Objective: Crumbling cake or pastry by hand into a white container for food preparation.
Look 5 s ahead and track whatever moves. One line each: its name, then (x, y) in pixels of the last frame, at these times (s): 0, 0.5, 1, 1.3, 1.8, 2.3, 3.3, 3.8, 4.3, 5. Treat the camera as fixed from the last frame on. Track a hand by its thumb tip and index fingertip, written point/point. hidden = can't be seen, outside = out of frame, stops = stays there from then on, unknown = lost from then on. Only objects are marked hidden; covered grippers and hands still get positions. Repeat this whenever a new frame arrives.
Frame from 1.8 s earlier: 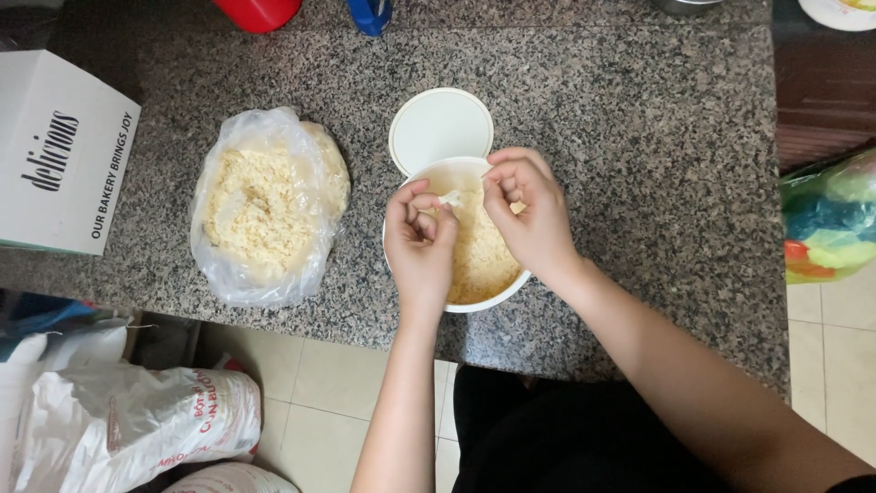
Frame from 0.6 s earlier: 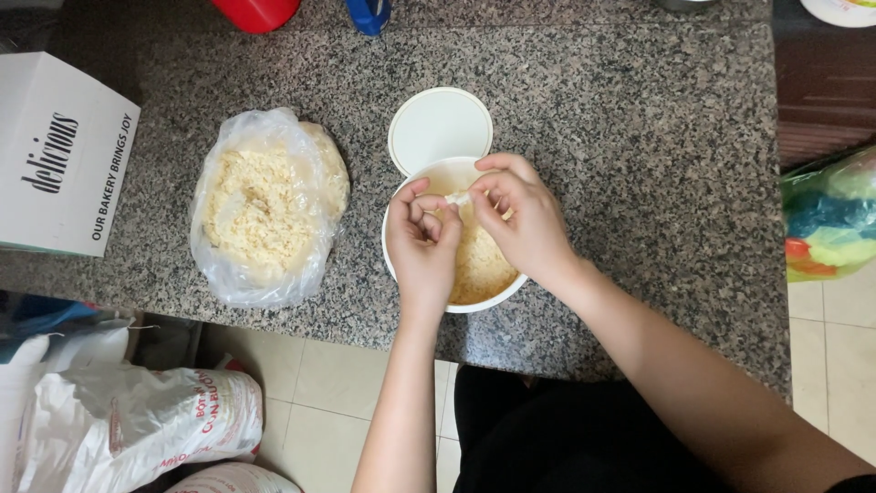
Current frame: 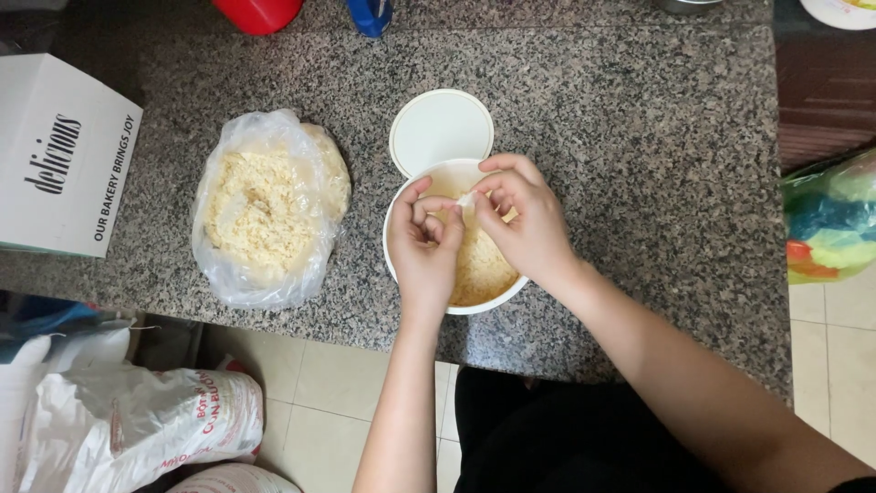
left hand: (460, 212)/(430, 181) (461, 212)/(430, 179) (459, 212)/(429, 178) (458, 218)/(430, 183) (461, 213)/(430, 180) (457, 220)/(426, 183) (455, 211)/(429, 176) (445, 204)/(407, 171) (418, 196)/(394, 149) (282, 185)/(293, 178)
right hand: (480, 198)/(477, 193) (470, 205)/(470, 197) (475, 198)/(473, 193) (471, 209)/(471, 202) (472, 203)/(470, 198) (477, 204)/(475, 199) (475, 199)/(469, 191) (477, 186)/(473, 186) (459, 185)/(454, 179) (476, 183)/(475, 179)

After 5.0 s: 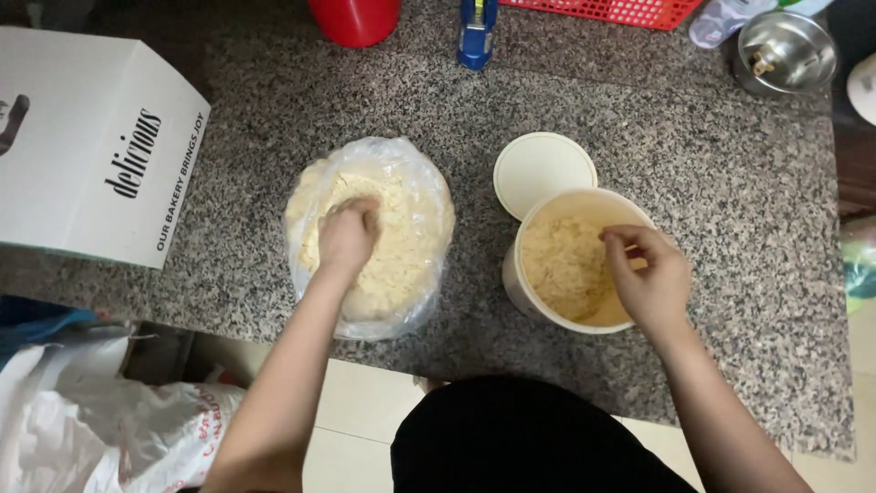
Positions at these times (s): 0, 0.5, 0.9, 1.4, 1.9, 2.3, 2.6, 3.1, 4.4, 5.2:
pale pastry clump: hidden hidden hidden hidden (374, 194) (375, 202) (376, 225) (577, 235) (625, 254) (621, 261)
left hand: (371, 218)/(379, 211) (365, 189)/(380, 186) (362, 184)/(377, 191) (393, 221)/(397, 215) (357, 201)/(362, 178) (370, 192)/(376, 183) (363, 213)/(371, 204) (581, 260)/(578, 212) (633, 258)/(630, 236) (637, 258)/(642, 262)
right hand: (611, 241)/(609, 237) (619, 253)/(618, 250) (619, 254)/(617, 250) (617, 253)/(615, 248) (619, 249)/(617, 243) (602, 254)/(603, 247) (596, 257)/(597, 253) (601, 306)/(586, 284) (656, 264)/(655, 255) (659, 263)/(655, 256)

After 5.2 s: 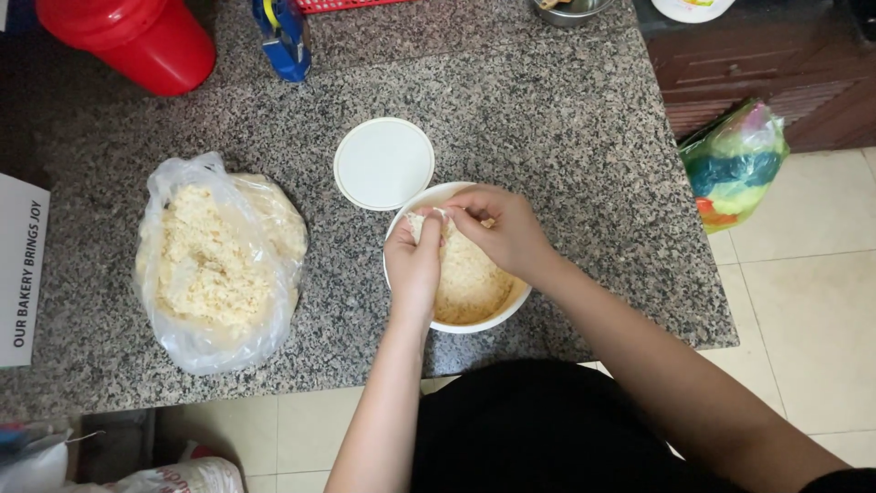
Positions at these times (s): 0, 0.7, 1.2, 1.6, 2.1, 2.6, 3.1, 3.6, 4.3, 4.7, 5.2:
left hand: (434, 218)/(440, 220) (422, 215)/(426, 212) (438, 219)/(439, 218) (424, 216)/(431, 214) (435, 212)/(436, 209) (430, 216)/(434, 216) (439, 213)/(440, 213) (432, 215)/(437, 216) (434, 214)/(435, 214) (415, 212)/(436, 215) (383, 207)/(415, 193)
right hand: (451, 217)/(444, 211) (457, 208)/(450, 206) (455, 215)/(448, 211) (464, 198)/(458, 191) (451, 216)/(444, 210) (460, 207)/(455, 199) (456, 214)/(451, 208) (461, 205)/(457, 197) (463, 204)/(458, 195) (458, 212)/(453, 201) (441, 235)/(440, 219)

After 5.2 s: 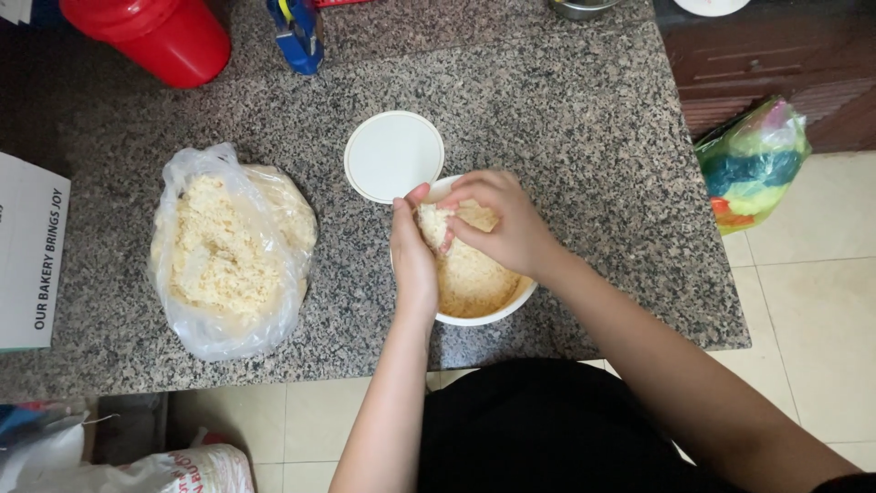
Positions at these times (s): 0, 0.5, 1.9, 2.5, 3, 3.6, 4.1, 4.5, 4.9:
left hand: (393, 197)/(426, 184) (443, 210)/(440, 195) (456, 224)/(456, 220) (453, 226)/(452, 223) (449, 227)/(448, 224) (443, 222)/(443, 218) (397, 215)/(422, 197) (443, 222)/(441, 210) (444, 223)/(445, 214)
right hand: (451, 226)/(450, 210) (458, 212)/(456, 205) (465, 208)/(456, 188) (459, 216)/(457, 207) (463, 217)/(460, 211) (469, 200)/(465, 196) (450, 226)/(445, 209) (457, 217)/(453, 211) (469, 199)/(463, 195)

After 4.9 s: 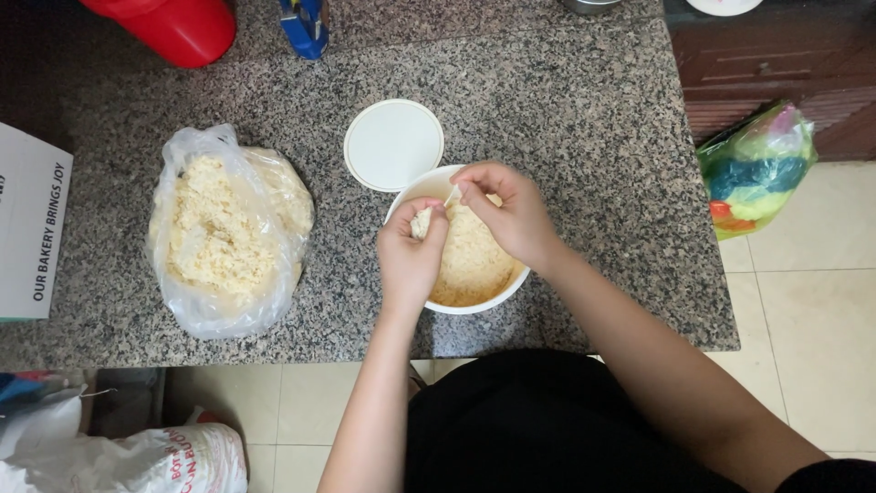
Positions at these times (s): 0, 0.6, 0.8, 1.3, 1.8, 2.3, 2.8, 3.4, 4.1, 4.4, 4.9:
left hand: (437, 211)/(439, 203) (443, 213)/(441, 206) (445, 213)/(444, 206) (444, 213)/(444, 207) (437, 209)/(437, 204) (441, 211)/(439, 205) (438, 210)/(438, 201) (428, 223)/(415, 189) (427, 206)/(428, 194) (418, 208)/(419, 194) (417, 208)/(420, 192)
right hand: (463, 188)/(457, 184) (452, 199)/(446, 198) (455, 199)/(447, 199) (450, 206)/(445, 199) (447, 209)/(445, 201) (456, 203)/(454, 203) (457, 196)/(453, 166) (444, 210)/(440, 200) (453, 194)/(449, 190) (474, 179)/(464, 174) (480, 172)/(467, 188)

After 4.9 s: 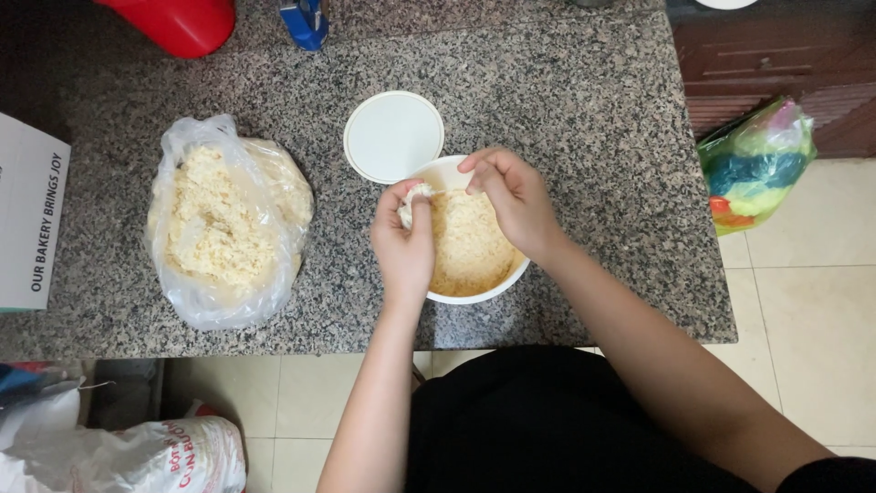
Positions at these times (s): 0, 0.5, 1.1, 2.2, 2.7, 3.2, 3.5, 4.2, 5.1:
pale pastry clump: (411, 204) (413, 208) (434, 215) (419, 211) stops
left hand: (419, 200)/(422, 184) (422, 196)/(427, 187) (449, 212)/(448, 201) (431, 199)/(430, 186) (436, 197)/(430, 185) (432, 198)/(429, 177) (434, 196)/(434, 186) (436, 200)/(438, 192) (434, 197)/(425, 174)
right hand: (482, 165)/(469, 181) (467, 180)/(463, 177) (461, 184)/(459, 180) (468, 168)/(461, 177) (454, 199)/(448, 173) (455, 192)/(449, 173) (469, 176)/(463, 170) (463, 179)/(457, 173) (457, 188)/(452, 180)

